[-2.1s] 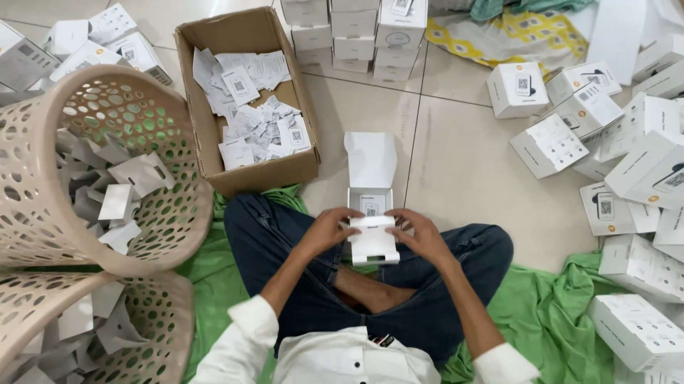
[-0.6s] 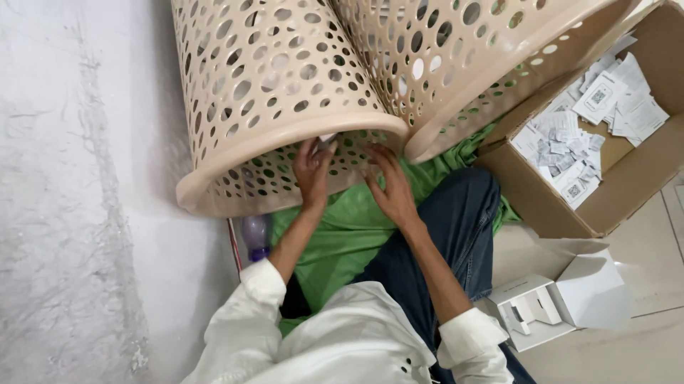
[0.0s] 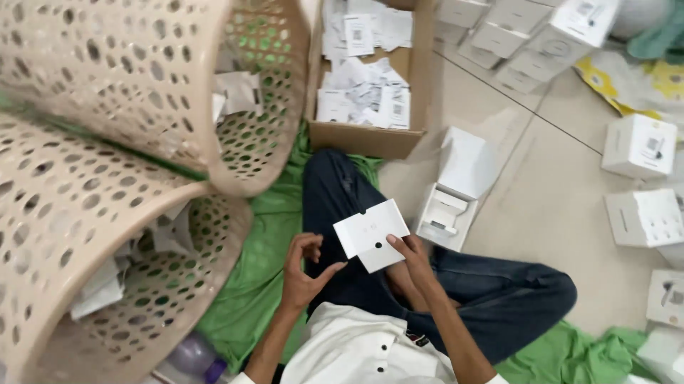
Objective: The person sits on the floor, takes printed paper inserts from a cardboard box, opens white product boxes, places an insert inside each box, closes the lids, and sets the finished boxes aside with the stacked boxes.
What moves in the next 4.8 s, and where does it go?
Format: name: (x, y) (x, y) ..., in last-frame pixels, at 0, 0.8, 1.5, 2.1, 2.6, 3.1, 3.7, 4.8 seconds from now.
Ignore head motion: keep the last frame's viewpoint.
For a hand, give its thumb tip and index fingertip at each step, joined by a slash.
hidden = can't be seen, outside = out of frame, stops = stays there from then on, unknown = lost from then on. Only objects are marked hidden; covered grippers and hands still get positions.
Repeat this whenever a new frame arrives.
white cardboard insert with round hole: (372, 234) (448, 267) (442, 273) (445, 272) (454, 242) (465, 218) (462, 217) (459, 219)
left hand: (340, 262)/(321, 240) (428, 282)/(431, 230) (421, 275)/(426, 231) (421, 269)/(425, 230) (431, 237)/(440, 203) (441, 221)/(457, 184) (435, 216)/(448, 184) (457, 201)/(464, 168)
right hand: (388, 239)/(387, 225) (463, 277)/(472, 255) (460, 284)/(475, 256) (470, 285)/(481, 254) (476, 259)/(490, 225) (474, 239)/(493, 207) (477, 236)/(493, 203) (484, 204)/(498, 189)

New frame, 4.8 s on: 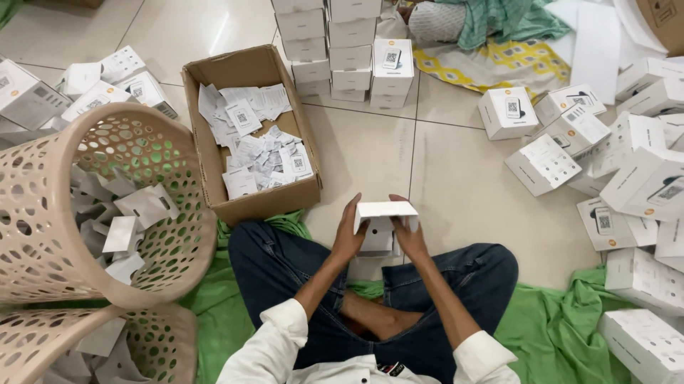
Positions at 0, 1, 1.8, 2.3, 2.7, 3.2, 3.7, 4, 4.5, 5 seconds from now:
white product box: (382, 227) (385, 230) (388, 234) (383, 227) (380, 231) (384, 222) (386, 224) (380, 230) (409, 64) (390, 54)
left hand: (368, 222)/(359, 193) (362, 236)/(364, 200) (370, 263)/(364, 208) (332, 226)/(368, 208) (368, 269)/(354, 240) (372, 249)/(358, 228) (364, 236)/(360, 221) (365, 261)/(361, 238) (392, 101)/(381, 77) (385, 209)/(384, 184)
right hand: (391, 214)/(397, 197) (402, 232)/(396, 206) (396, 239)/(397, 208) (413, 233)/(398, 204) (389, 261)/(403, 235) (394, 251)/(404, 237) (407, 243)/(412, 233) (405, 239)/(405, 237) (436, 73)/(436, 72) (408, 173)/(409, 163)

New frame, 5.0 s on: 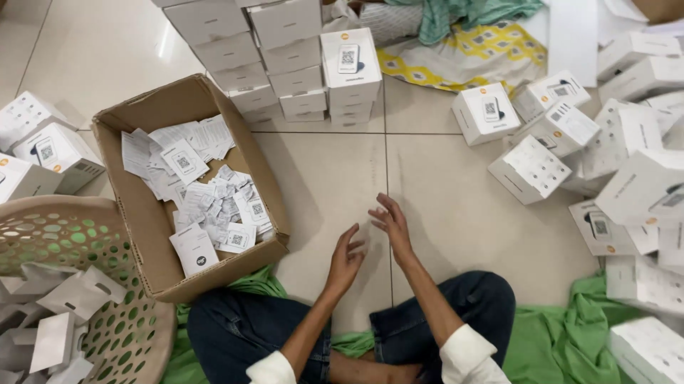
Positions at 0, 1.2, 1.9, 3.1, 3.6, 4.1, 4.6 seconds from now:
white product box: (650, 350) (611, 324) (371, 270) (360, 276) (343, 258) stops
printed paper leaflets with QR code: (184, 161) (184, 161) (184, 161) (184, 161) (184, 161) (189, 160) (215, 139)
left hand: (361, 253)/(356, 224) (546, 381)/(552, 344) (371, 325)/(386, 297) (340, 261)/(329, 229) (178, 212)/(164, 194) (198, 174)/(162, 163) (209, 169)/(211, 166)
right hand: (381, 209)/(381, 194) outside (411, 267)/(408, 254) (381, 283)/(379, 270) (228, 230)/(219, 223) (216, 189)/(214, 182) (215, 141)/(217, 120)

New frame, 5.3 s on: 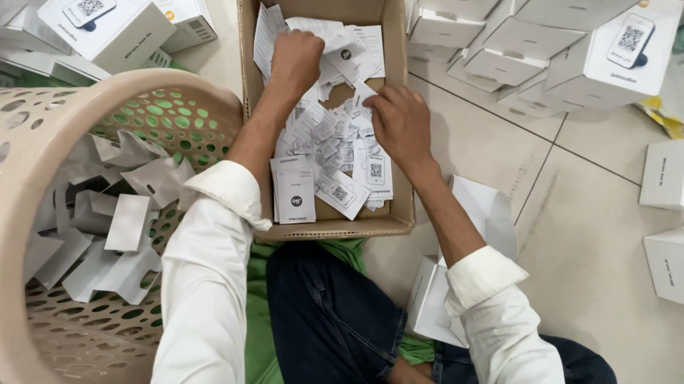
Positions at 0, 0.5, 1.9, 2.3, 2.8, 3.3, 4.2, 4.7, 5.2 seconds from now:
white product box: (444, 283) (444, 283) (444, 283) (444, 283) (456, 284) (446, 285) (453, 270) stops
printed paper leaflets with QR code: (367, 96) (366, 100) (376, 122) (375, 175) (448, 308) (439, 281) (440, 286) stops
white notched cardboard insert: (160, 179) (160, 179) (160, 179) (160, 179) (160, 179) (160, 179) hidden hidden (349, 303)
left hand: (308, 57)/(312, 55) (342, 63)/(340, 31) (315, 136)/(321, 134) (343, 195)/(338, 191) (453, 331)/(450, 296) (446, 302)/(435, 271) (159, 243)/(149, 227) (180, 253)/(182, 235) (335, 348)/(315, 316)
right hand: (374, 111)/(369, 106) (377, 114)/(371, 109) (385, 123)/(416, 89) (397, 193)/(400, 173) (506, 349)/(519, 328) (481, 364)/(494, 342) (177, 263)/(149, 251) (180, 236)/(172, 223) outside/(375, 382)

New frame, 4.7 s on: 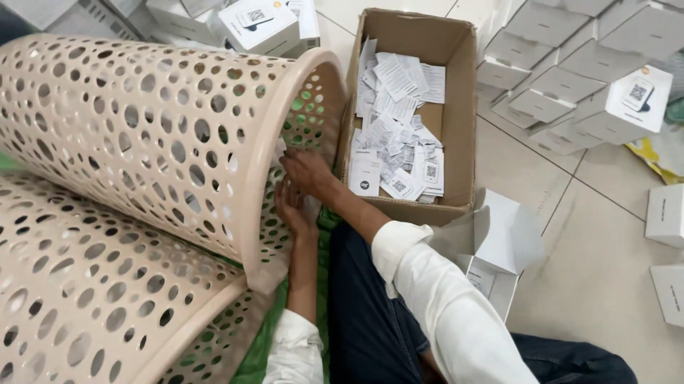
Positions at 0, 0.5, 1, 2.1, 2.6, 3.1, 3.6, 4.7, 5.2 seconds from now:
white notched cardboard insert: hidden (418, 243) (494, 310) (492, 257) (474, 251) (474, 251) (474, 251) hidden hidden
white cardboard insert with round hole: hidden hidden hidden hidden hidden hidden (208, 324) (553, 305) (551, 296)
left hand: (280, 189)/(278, 180) (418, 253)/(403, 229) (530, 320)/(537, 295) (520, 283)/(526, 265) (291, 313)/(288, 296) (180, 275)/(172, 271) (241, 326)/(245, 321) (496, 290)/(507, 252) (497, 285)/(506, 246)
right hand: (289, 172)/(285, 161) (455, 286)/(455, 269) (555, 331)/(553, 308) (537, 290)/(539, 279) (383, 277)/(375, 264) (213, 293)/(201, 252) (252, 322)/(240, 279) (546, 319)/(560, 278) (547, 309)/(558, 269)

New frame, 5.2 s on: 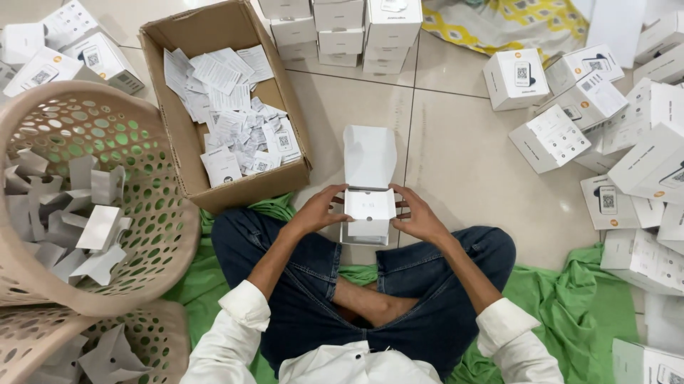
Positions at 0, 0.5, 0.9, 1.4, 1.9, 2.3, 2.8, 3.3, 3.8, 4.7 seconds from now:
left hand: (350, 221)/(346, 185) (350, 213)/(336, 173) (362, 168)/(352, 151) (352, 207)/(351, 174) (349, 217)/(351, 178) (356, 220)/(351, 181) (325, 206)/(355, 185) (355, 237)/(344, 211) stops
right hand: (393, 221)/(391, 185) (385, 216)/(393, 175) (371, 175)/(386, 159) (393, 204)/(390, 178) (392, 209)/(388, 180) (381, 220)/(390, 186) (420, 215)/(387, 191) (387, 238)/(396, 214) (386, 241)/(392, 222) (387, 235)/(396, 218)

